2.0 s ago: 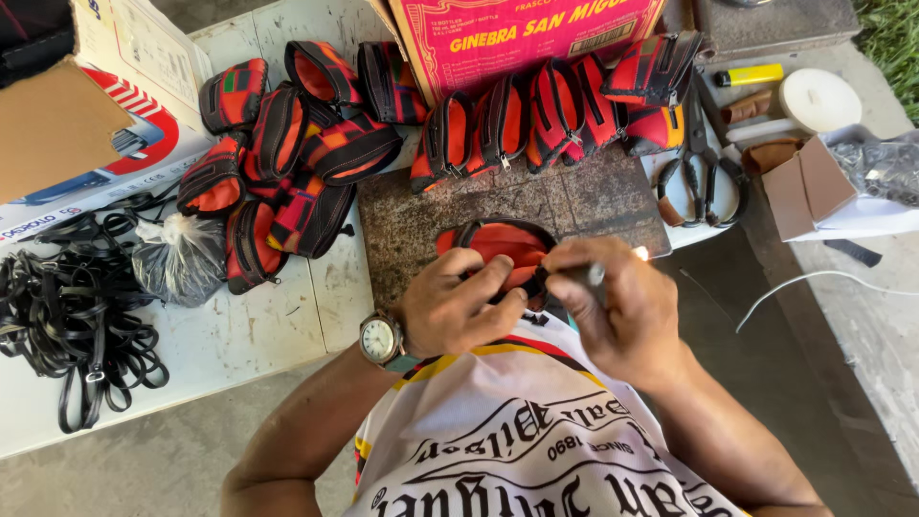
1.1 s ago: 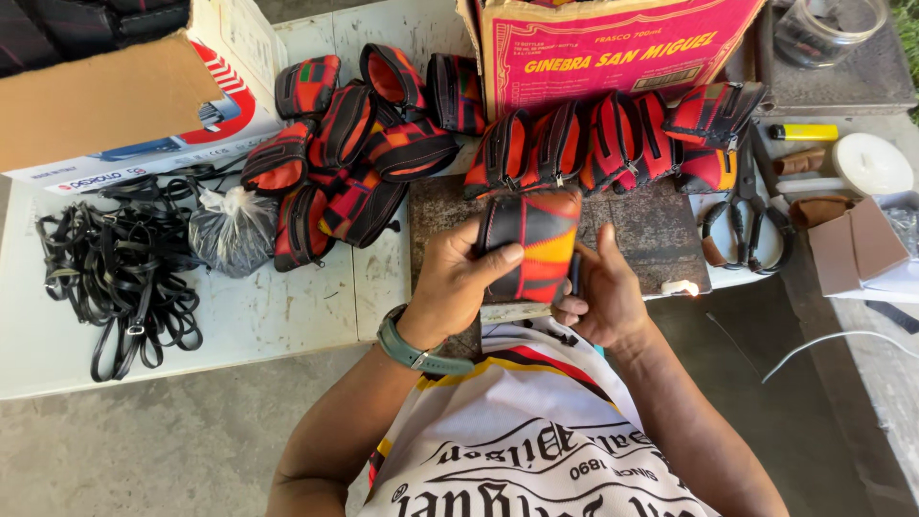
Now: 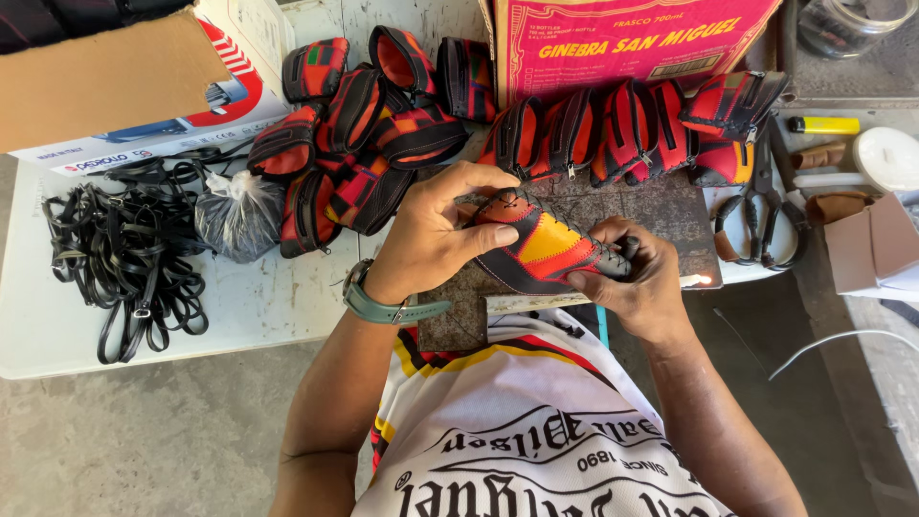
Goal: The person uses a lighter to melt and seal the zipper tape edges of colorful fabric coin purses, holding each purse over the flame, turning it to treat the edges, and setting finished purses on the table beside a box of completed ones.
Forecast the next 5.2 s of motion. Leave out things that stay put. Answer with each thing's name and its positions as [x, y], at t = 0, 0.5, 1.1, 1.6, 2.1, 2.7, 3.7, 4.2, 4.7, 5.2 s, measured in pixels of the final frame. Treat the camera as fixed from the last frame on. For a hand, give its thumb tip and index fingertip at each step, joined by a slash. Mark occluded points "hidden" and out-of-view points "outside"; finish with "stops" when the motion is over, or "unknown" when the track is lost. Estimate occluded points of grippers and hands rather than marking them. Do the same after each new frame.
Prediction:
patchwork coin purse with yellow panel: [537, 247] [558, 281] [557, 300] [556, 295] [562, 271] [300, 122] [296, 132] stops
patchwork coin purse with green stripe: [514, 139] [514, 139] [514, 139] [514, 139] [514, 139] [514, 139] [529, 278] [518, 271] [524, 295] [526, 290]
dark metal rod tool: [626, 248] [649, 268] [654, 298] [652, 302] [654, 294] [602, 297] [576, 239] [566, 235] [559, 248] [584, 265]
left hand: [516, 230]/[516, 183] [522, 248]/[507, 228] [528, 269]/[524, 245] [523, 267]/[522, 241] [508, 249]/[502, 228] [340, 161]/[337, 116] [523, 245]/[528, 251] [515, 243]/[497, 234] [516, 282]/[495, 280] [514, 281]/[507, 260]
right hand: [573, 282]/[591, 248] [595, 299]/[612, 274] [600, 304]/[615, 293] [593, 311]/[612, 301] [646, 319]/[620, 251] [563, 302]/[563, 274] [555, 246]/[552, 244] [543, 259]/[544, 248] [532, 278]/[543, 269] [548, 263]/[564, 260]

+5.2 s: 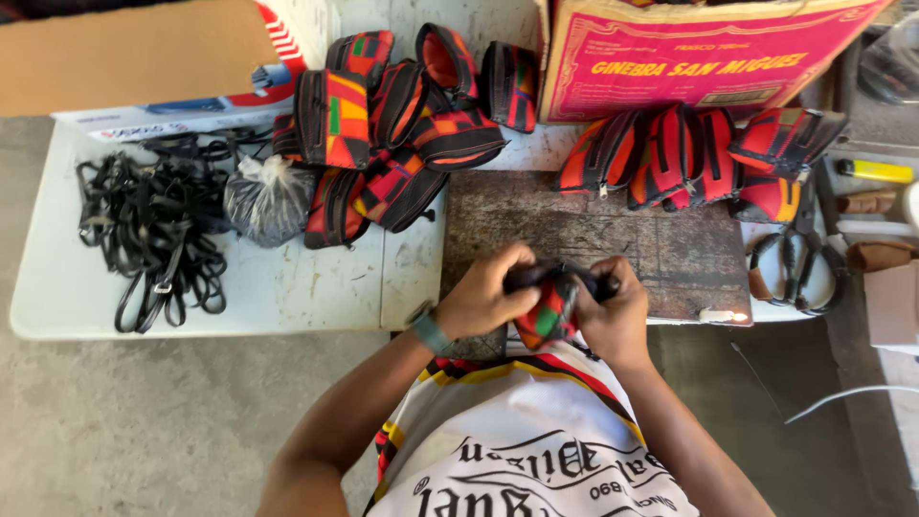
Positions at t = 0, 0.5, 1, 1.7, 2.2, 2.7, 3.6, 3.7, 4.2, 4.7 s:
patchwork coin purse with green stripe: [547, 304] [636, 378] [703, 387] [710, 405] [709, 400] [706, 392] [631, 343] [629, 344] [654, 385] [728, 392]
dark metal rod tool: [607, 286] [689, 406] [778, 405] [785, 411] [788, 404] [783, 389] [705, 377] [705, 377] [733, 406] [775, 401]
left hand: [536, 295]/[531, 273] [627, 357]/[637, 355] [696, 368]/[697, 356] [699, 400]/[696, 376] [700, 390]/[697, 367] [702, 379]/[697, 355] [603, 359]/[609, 359] [600, 366]/[601, 362] [623, 386]/[652, 375] [717, 396]/[719, 377]
right hand: [570, 279]/[587, 279] [649, 390]/[664, 382] [731, 380]/[740, 378] [738, 391]/[748, 384] [737, 387]/[746, 379] [735, 376]/[741, 370] [645, 371]/[662, 342] [643, 372]/[661, 343] [678, 404]/[699, 373] [726, 377]/[750, 380]

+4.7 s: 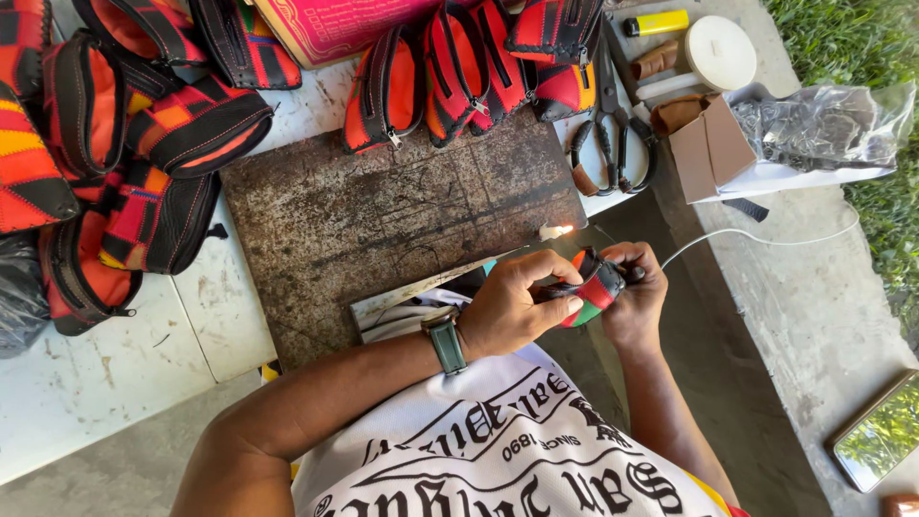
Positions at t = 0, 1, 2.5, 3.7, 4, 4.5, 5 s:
patchwork coin purse with green stripe: [590, 287] [578, 275] [420, 275] [396, 255] [388, 289] [422, 264] [429, 239]
dark metal rod tool: [632, 274] [619, 257] [676, 336] [479, 230] [428, 249] [461, 216] [527, 258]
left hand: [577, 303]/[574, 284] [564, 288]/[565, 269] [420, 344]/[430, 342] [371, 284]/[359, 264] [398, 277]/[381, 267] [387, 261]/[388, 255] [411, 202]/[399, 200]
right hand: [590, 268]/[609, 264] [576, 254]/[596, 249] [600, 292]/[610, 243] [466, 247]/[419, 177] [399, 309]/[378, 210] [432, 250]/[430, 237] [444, 207]/[459, 206]

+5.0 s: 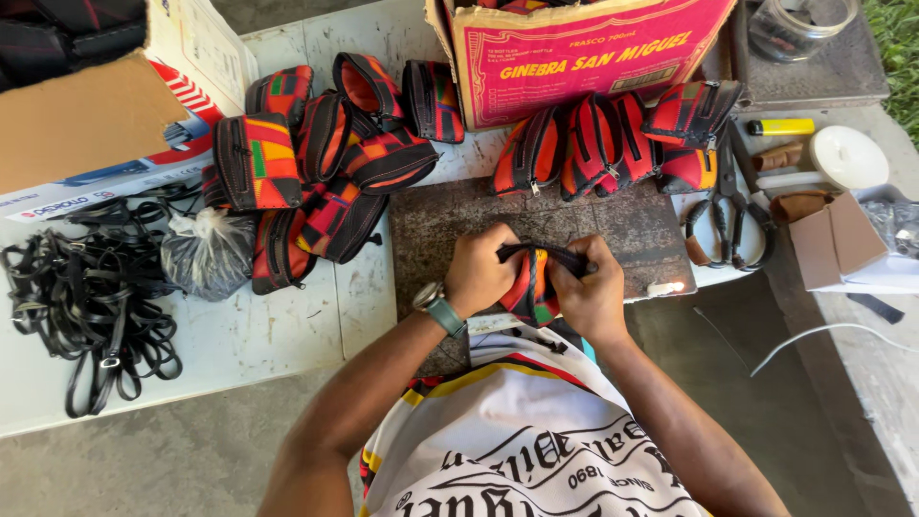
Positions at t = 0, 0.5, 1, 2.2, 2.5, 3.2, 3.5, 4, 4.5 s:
patchwork coin purse with green stripe: [536, 283] [616, 365] [663, 367] [656, 348] [655, 348] [655, 348] [657, 351] [616, 322] [575, 310]
dark metal rod tool: [627, 316] [686, 368] [748, 363] [756, 357] [755, 353] [755, 353] [786, 350] [691, 328] [651, 319]
left hand: [527, 247]/[516, 244] [601, 341]/[603, 318] [649, 335]/[653, 324] [636, 326]/[637, 317] [637, 326]/[636, 315] [636, 326]/[636, 315] [633, 347]/[647, 340] [598, 368]/[616, 355] [569, 343]/[579, 332]
right hand: [553, 258]/[568, 259] [643, 349]/[657, 348] [693, 356]/[721, 340] [784, 346]/[767, 346] [780, 342]/[765, 344] [781, 341]/[766, 343] [795, 353]/[794, 335] [651, 331]/[679, 312] [613, 318]/[640, 304]

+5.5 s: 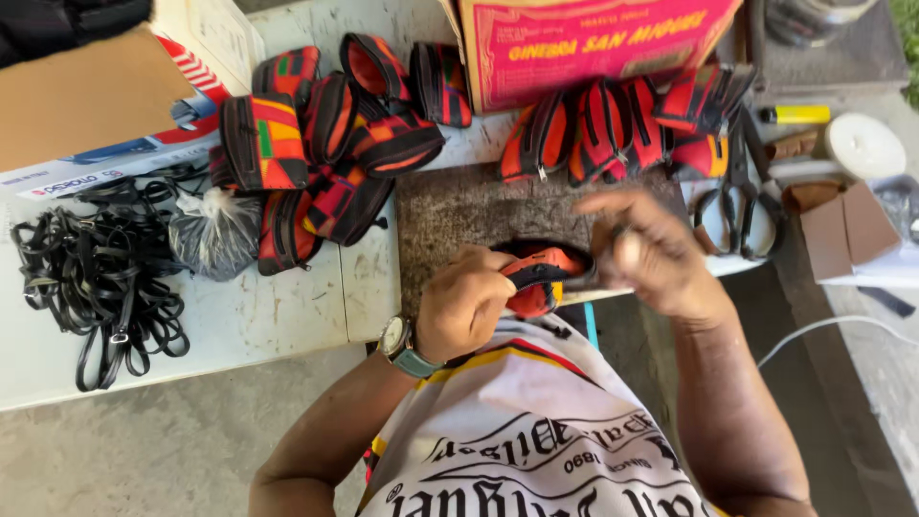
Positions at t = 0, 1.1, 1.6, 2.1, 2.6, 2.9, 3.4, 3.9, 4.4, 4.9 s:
patchwork coin purse with green stripe: [540, 276] [513, 248] [517, 244] [531, 221] [545, 270] [540, 268] [531, 244] [526, 215] [619, 340] [649, 328]
dark metal rod tool: [617, 241] [578, 266] [585, 249] [636, 221] [643, 231] [642, 224] [637, 242] [625, 238] [687, 320] [713, 313]
left hand: [509, 284]/[505, 283] [510, 259]/[508, 252] [493, 219]/[491, 181] [476, 212]/[472, 175] [508, 266]/[525, 211] [504, 268]/[502, 216] [479, 242]/[479, 196] [481, 247]/[457, 191] [611, 326]/[588, 306] [635, 325]/[614, 305]
right hand: [623, 236]/[596, 215] [566, 279]/[547, 238] [541, 276]/[552, 244] [570, 242]/[585, 207] [575, 267]/[587, 236] [573, 262]/[590, 232] [668, 238]/[600, 199] [608, 259]/[592, 207] [632, 326]/[642, 314] [658, 314]/[671, 307]

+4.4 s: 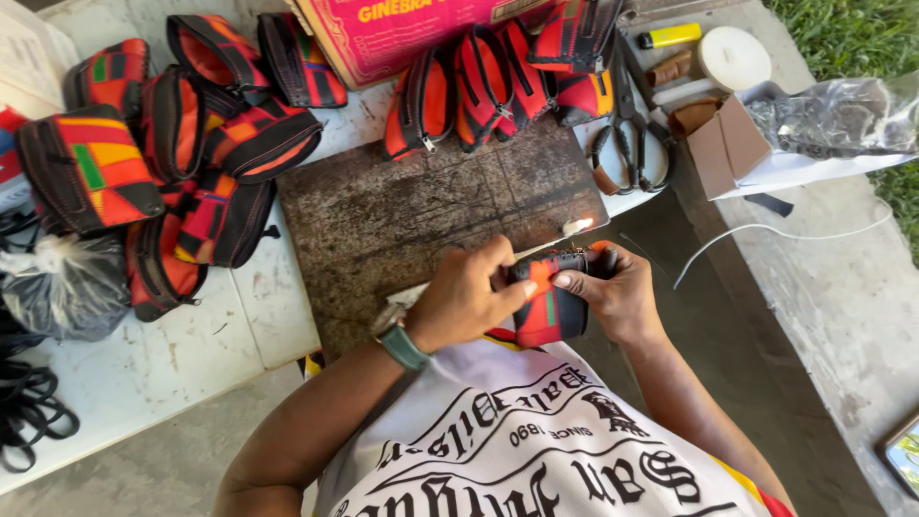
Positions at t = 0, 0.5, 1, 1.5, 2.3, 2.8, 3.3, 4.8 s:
patchwork coin purse with green stripe: [543, 299] [569, 280] [567, 275] [531, 304] [165, 132] stops
red and black coin purse: [418, 105] [418, 105] [418, 105] [418, 105] [386, 225] [413, 244] [464, 281] [581, 279]
dark metal rod tool: [606, 260] [629, 247] [621, 244] [596, 301] [438, 207] [453, 200] [537, 242] [652, 260]
left hand: [534, 286]/[509, 271] [558, 278]/[534, 263] [551, 277]/[531, 262] [522, 311]/[505, 288] [327, 210]/[292, 152] [402, 224]/[375, 218] [451, 267]/[443, 244] [565, 262]/[561, 252]
right hand: [557, 277]/[565, 263] [580, 259]/[591, 249] [575, 257]/[585, 247] [549, 304]/[573, 272] [415, 235]/[425, 214] [428, 222]/[437, 212] [491, 252]/[508, 245] [607, 264]/[623, 261]

